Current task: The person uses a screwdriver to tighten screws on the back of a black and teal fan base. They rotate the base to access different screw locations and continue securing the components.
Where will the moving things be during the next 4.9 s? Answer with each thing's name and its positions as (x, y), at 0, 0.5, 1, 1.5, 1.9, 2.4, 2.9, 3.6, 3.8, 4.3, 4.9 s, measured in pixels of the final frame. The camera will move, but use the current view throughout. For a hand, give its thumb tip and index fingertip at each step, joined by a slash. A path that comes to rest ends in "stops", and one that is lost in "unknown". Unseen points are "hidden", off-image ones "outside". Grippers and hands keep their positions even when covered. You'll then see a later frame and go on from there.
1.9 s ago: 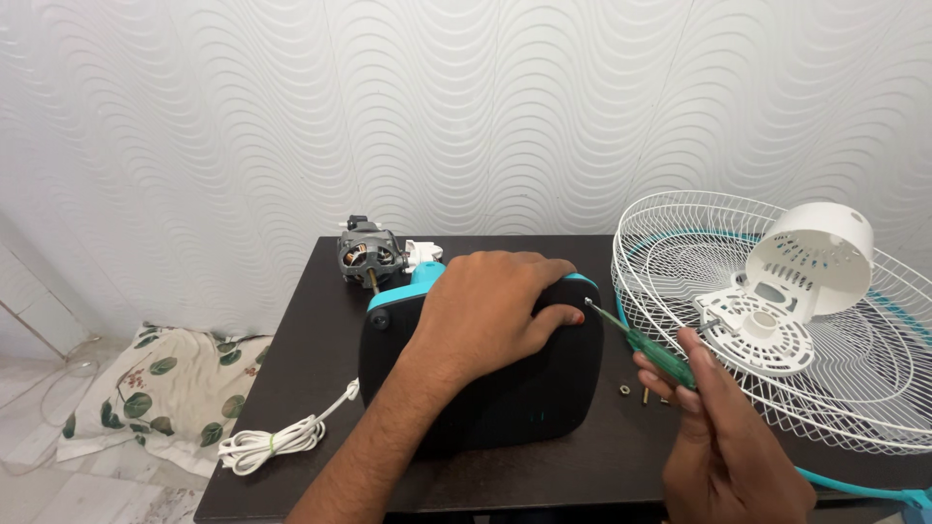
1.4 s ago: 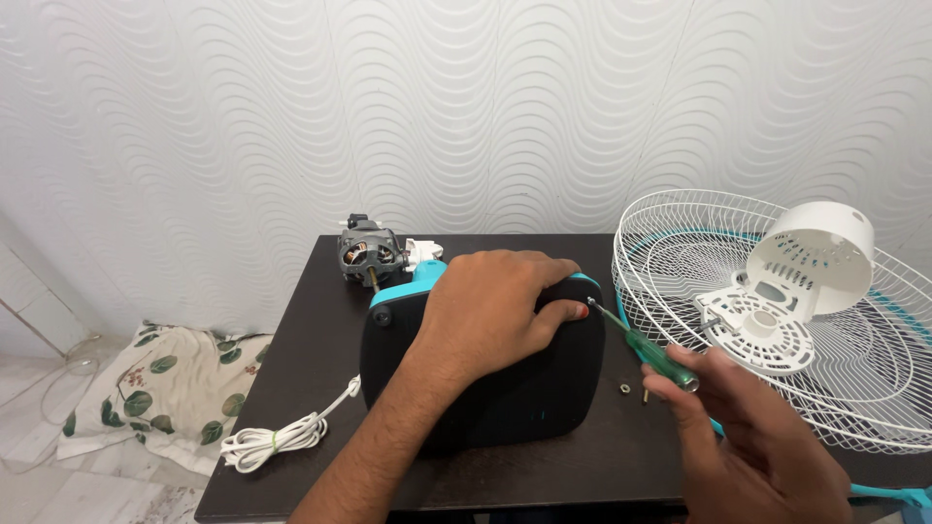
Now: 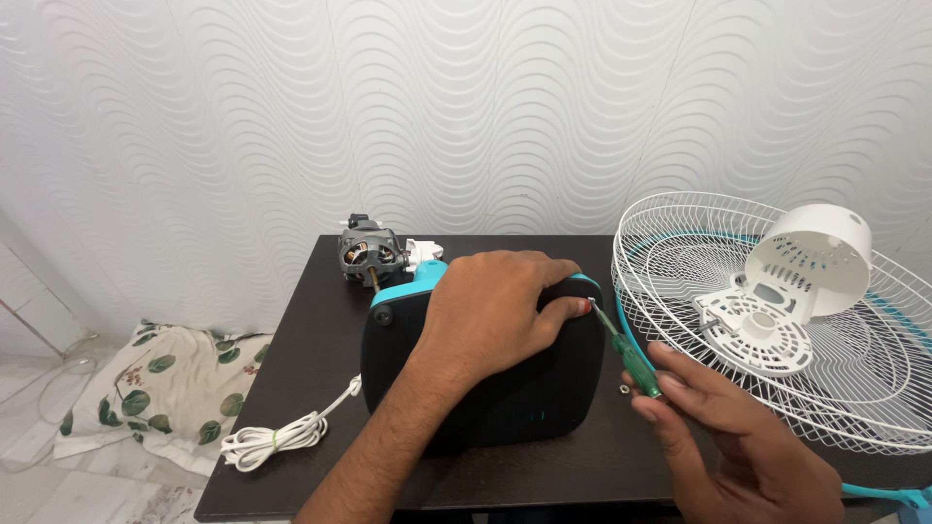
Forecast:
right hand: (659, 402)/(668, 377) (670, 399)/(660, 371) (674, 401)/(671, 364) (671, 383)/(693, 365) (669, 398)/(664, 364) (658, 396)/(651, 375) (663, 395)/(664, 371) (674, 385)/(675, 355) (657, 397)/(653, 369) (669, 369)/(690, 365) (675, 382)/(668, 353)

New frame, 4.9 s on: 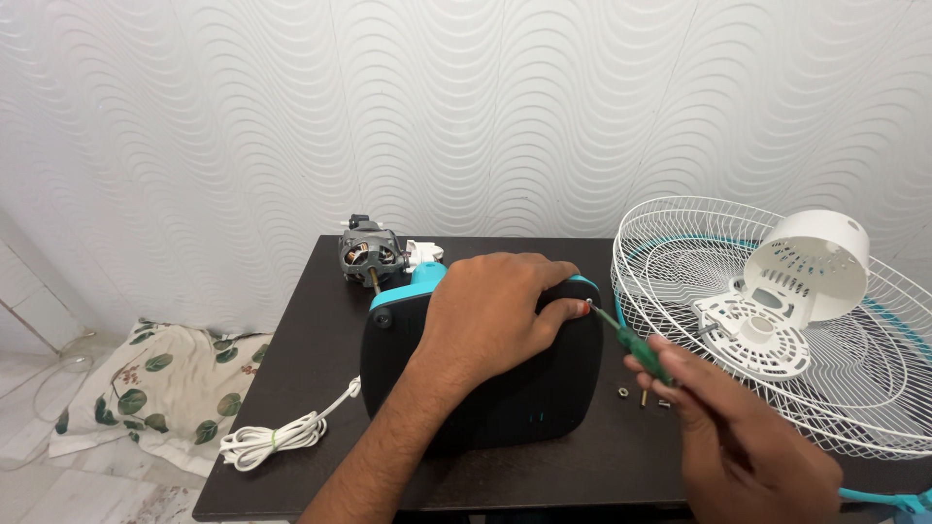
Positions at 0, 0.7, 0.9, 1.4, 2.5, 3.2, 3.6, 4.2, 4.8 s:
green screwdriver: (636, 346) (635, 344) (634, 342) (636, 348) (651, 344) (650, 338) (656, 334) (648, 350) (647, 352)
right hand: (675, 383)/(668, 354) (657, 366)/(666, 341) (653, 362)/(671, 344) (644, 373)/(652, 341) (662, 351)/(669, 325) (662, 349)/(677, 322) (664, 339)/(681, 318) (642, 355)/(671, 334) (623, 346)/(634, 332)

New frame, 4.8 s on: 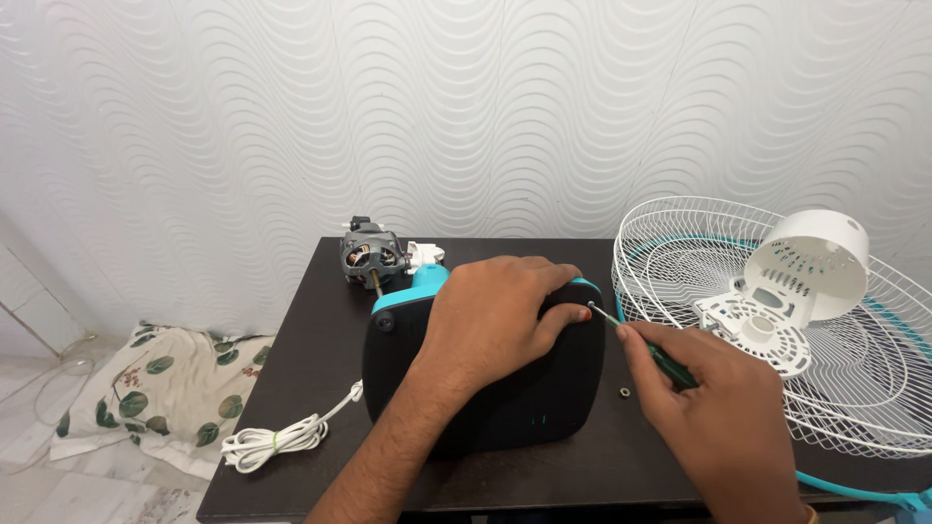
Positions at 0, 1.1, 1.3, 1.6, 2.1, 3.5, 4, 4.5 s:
green screwdriver: (651, 351) (638, 338) (646, 339) (654, 343) (643, 338) (633, 339) (626, 322) (641, 326)
left hand: (586, 316)/(571, 280) (581, 306)/(564, 282) (584, 319)/(563, 275) (576, 335)/(528, 296) (581, 333)/(529, 293) stops
right hand: (627, 345)/(638, 331) (606, 320)/(620, 324) (610, 327)/(622, 310) (627, 332)/(627, 301) (615, 327)/(619, 305) (608, 322)/(613, 302) (602, 309)/(609, 306) (605, 302)/(614, 311)

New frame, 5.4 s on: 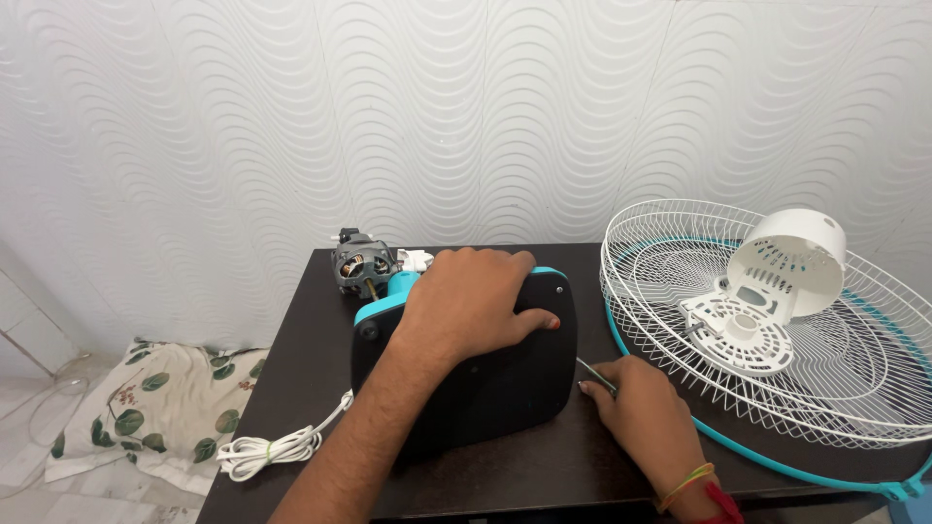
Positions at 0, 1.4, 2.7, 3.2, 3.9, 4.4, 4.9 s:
black and teal fan base with motor and cord: (466, 361) (466, 343) (483, 369) stops
green screwdriver: (607, 384) (604, 383) (649, 357) (644, 336) (629, 319) (616, 314) (613, 303)
small silver screw: (558, 290) (411, 254) (405, 303) hidden hidden hidden hidden
small silver screw: hidden (564, 384) (596, 333) (588, 312) (573, 297) (570, 293) (565, 291)
left hand: (554, 327)/(510, 289) (447, 271)/(430, 261) (424, 318)/(405, 284) (537, 278)/(517, 236) (563, 296)/(549, 276) stops
right hand: (586, 385)/(597, 378) (562, 391)/(571, 385) (609, 345)/(609, 325) (599, 327)/(600, 304) (583, 311)/(584, 290) (580, 303)/(585, 281) (578, 297)/(585, 275)

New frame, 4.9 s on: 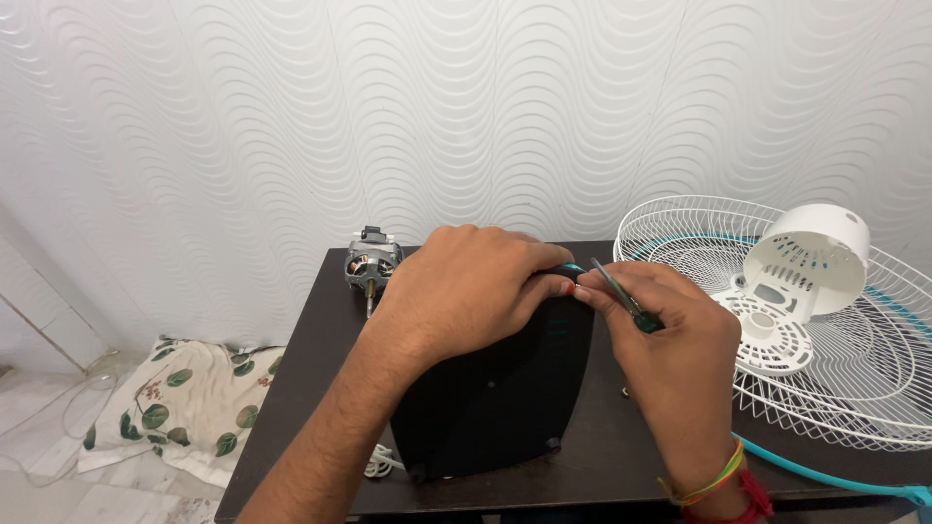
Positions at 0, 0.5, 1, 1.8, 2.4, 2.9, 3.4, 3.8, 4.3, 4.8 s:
green screwdriver: (626, 298) (630, 300) (631, 310) (629, 307) (622, 322) (661, 372) (646, 361) (640, 353) stops
right hand: (590, 292)/(597, 270) (597, 292)/(599, 265) (590, 299)/(596, 278) (594, 292)/(595, 277) (589, 302)/(602, 280) (639, 349)/(654, 321) (619, 342)/(629, 313) (612, 333)/(619, 304) stops

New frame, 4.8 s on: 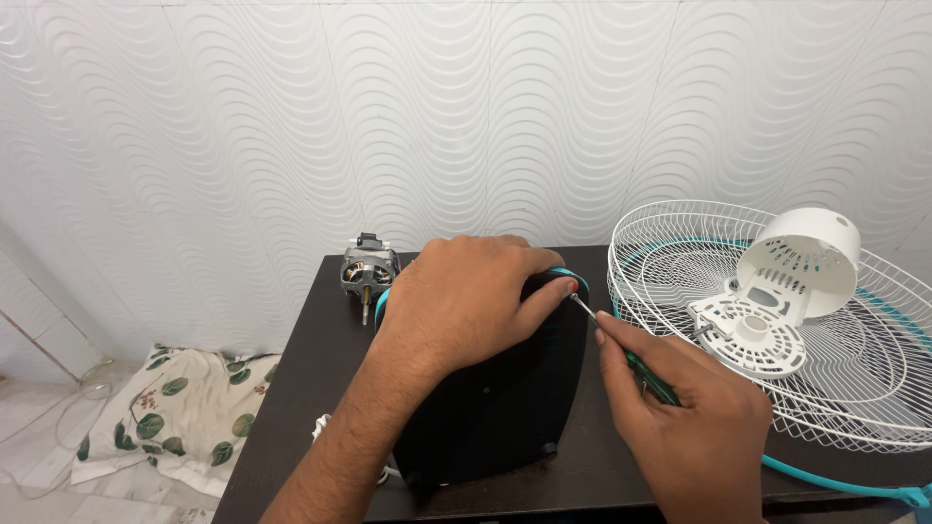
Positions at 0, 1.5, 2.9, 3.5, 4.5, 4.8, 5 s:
left hand: (570, 290)/(549, 278) (574, 305)/(565, 288) (569, 305)/(564, 271) (567, 302)/(567, 293) stops
right hand: (606, 342)/(609, 311) (610, 342)/(645, 335) (645, 397)/(654, 384) (642, 394)/(658, 370) (680, 435)/(681, 381) (696, 432)/(684, 376) (687, 443)/(673, 385)

